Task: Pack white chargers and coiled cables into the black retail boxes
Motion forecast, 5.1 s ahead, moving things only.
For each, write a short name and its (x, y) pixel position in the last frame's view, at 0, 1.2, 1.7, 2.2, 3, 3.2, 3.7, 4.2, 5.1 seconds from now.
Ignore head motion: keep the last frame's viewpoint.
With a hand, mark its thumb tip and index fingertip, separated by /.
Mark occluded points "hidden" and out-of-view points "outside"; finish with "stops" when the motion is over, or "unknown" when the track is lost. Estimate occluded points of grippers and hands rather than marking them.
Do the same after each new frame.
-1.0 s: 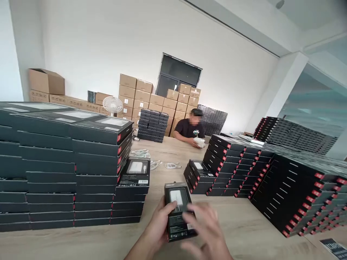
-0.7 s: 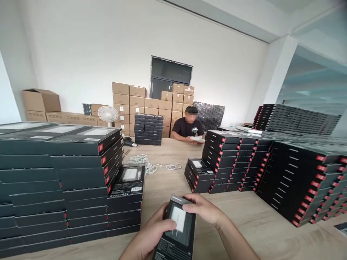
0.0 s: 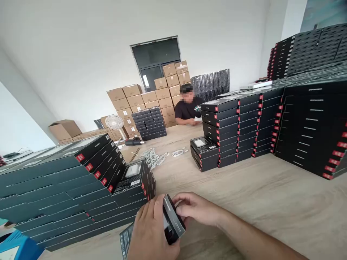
black retail box with window: (157, 230) (148, 230) (151, 226) (97, 254) stops
clear tray with white charger: (165, 222) hidden (167, 212) (185, 199) (188, 209) (184, 209) (178, 208) stops
coiled white cable: (179, 152) (179, 152) (179, 152) (179, 152) (176, 156) (175, 162) (174, 183) (181, 182) (176, 185)
left hand: (168, 228)/(167, 198) (162, 222)/(160, 192) (161, 227)/(156, 194) (138, 250)/(143, 212) (189, 228)/(187, 198) (180, 208)/(179, 191) (166, 186)/(168, 195) (177, 189)/(174, 191) (160, 186)/(168, 200)
right hand: (175, 215)/(169, 209) (177, 206)/(171, 206) (175, 210)/(180, 201) (190, 182)/(191, 187) (172, 160)/(174, 157) (174, 163)/(175, 162) (178, 190)/(178, 191) (180, 177)/(180, 177) (179, 178)/(177, 176)

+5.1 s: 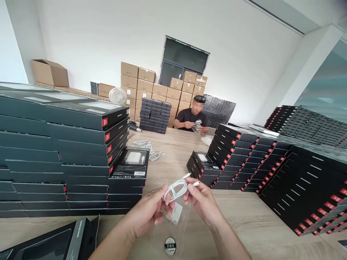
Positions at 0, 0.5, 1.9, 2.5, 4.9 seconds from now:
coiled white cable: (177, 190) (183, 202) (178, 189) (173, 187) (171, 195)
left hand: (170, 185)/(169, 203) (175, 189)/(165, 208) (172, 182)/(178, 194) unknown
right hand: (191, 185)/(184, 181) (192, 195)/(185, 194) (184, 190)/(182, 192) (175, 188)/(173, 189) (173, 190)/(166, 187)

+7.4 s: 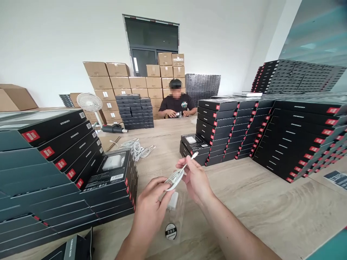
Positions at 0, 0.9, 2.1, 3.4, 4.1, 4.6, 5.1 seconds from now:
clear tray with white charger: (173, 207) (171, 208) (163, 176) (164, 185) (167, 190) (165, 190) (163, 190)
coiled white cable: (176, 178) (194, 178) (169, 188) (171, 197) (169, 208) (167, 204) (164, 204)
left hand: (171, 189)/(174, 189) (161, 219)/(156, 217) (162, 184)/(160, 184) (162, 184)/(160, 171) (165, 193)/(165, 181) (159, 193)/(161, 179) (156, 196)/(156, 180)
right hand: (186, 157)/(181, 161) (192, 156)/(192, 166) (173, 181)/(172, 171) (175, 173)/(174, 166) (173, 183)/(167, 182) (173, 183)/(164, 177) (167, 186)/(161, 176)

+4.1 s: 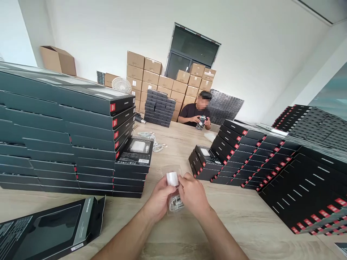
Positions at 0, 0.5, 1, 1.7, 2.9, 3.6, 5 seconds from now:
black retail box with window: (48, 230) (48, 230) (48, 230) (48, 230) (48, 230) (48, 230) (138, 228)
clear tray with white charger: (173, 187) (172, 186) (169, 186) (166, 185) (175, 180) (176, 181) (175, 179)
coiled white cable: (176, 203) (176, 199) (172, 198) (169, 197) (175, 194) (177, 195) (163, 187)
left hand: (179, 188)/(180, 178) (173, 186)/(176, 174) (169, 188)/(171, 174) (169, 187)/(171, 176) (175, 186)/(175, 171) (179, 191)/(178, 170) (148, 230)/(147, 183)
right hand: (182, 183)/(176, 180) (183, 183)/(176, 174) (178, 183)/(173, 173) (177, 186)/(173, 172) (179, 191)/(177, 179) (182, 182)/(179, 178) (197, 175)/(193, 164)

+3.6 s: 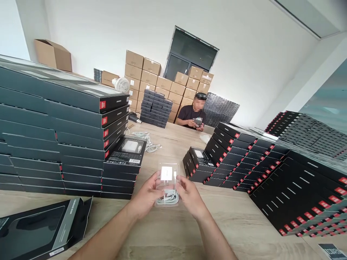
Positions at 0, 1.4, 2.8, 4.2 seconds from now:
black retail box with window: (39, 230) (119, 231) (179, 193) (173, 199)
clear tray with white charger: (167, 183) (161, 179) (176, 194) (174, 200)
coiled white cable: (168, 198) (152, 189) hidden hidden
left hand: (169, 193)/(169, 172) (134, 234)/(136, 185) (172, 186)/(165, 163) (168, 187)/(173, 187)
right hand: (173, 184)/(171, 180) (188, 178)/(185, 166) (200, 172)/(196, 168) (194, 194)/(191, 188)

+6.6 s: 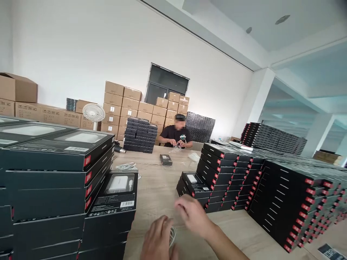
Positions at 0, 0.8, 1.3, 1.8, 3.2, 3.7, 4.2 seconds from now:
black retail box with window: (115, 192) (180, 228) (187, 258) outside outside stops
clear tray with white charger: (118, 184) (176, 216) (185, 252) outside (172, 226) stops
coiled white cable: hidden outside outside outside outside (199, 224) (187, 228)
right hand: (180, 206)/(174, 209) (193, 248)/(192, 216) outside/(199, 242) outside (181, 244)/(186, 242) (201, 225)/(194, 218) (195, 226)/(183, 214)

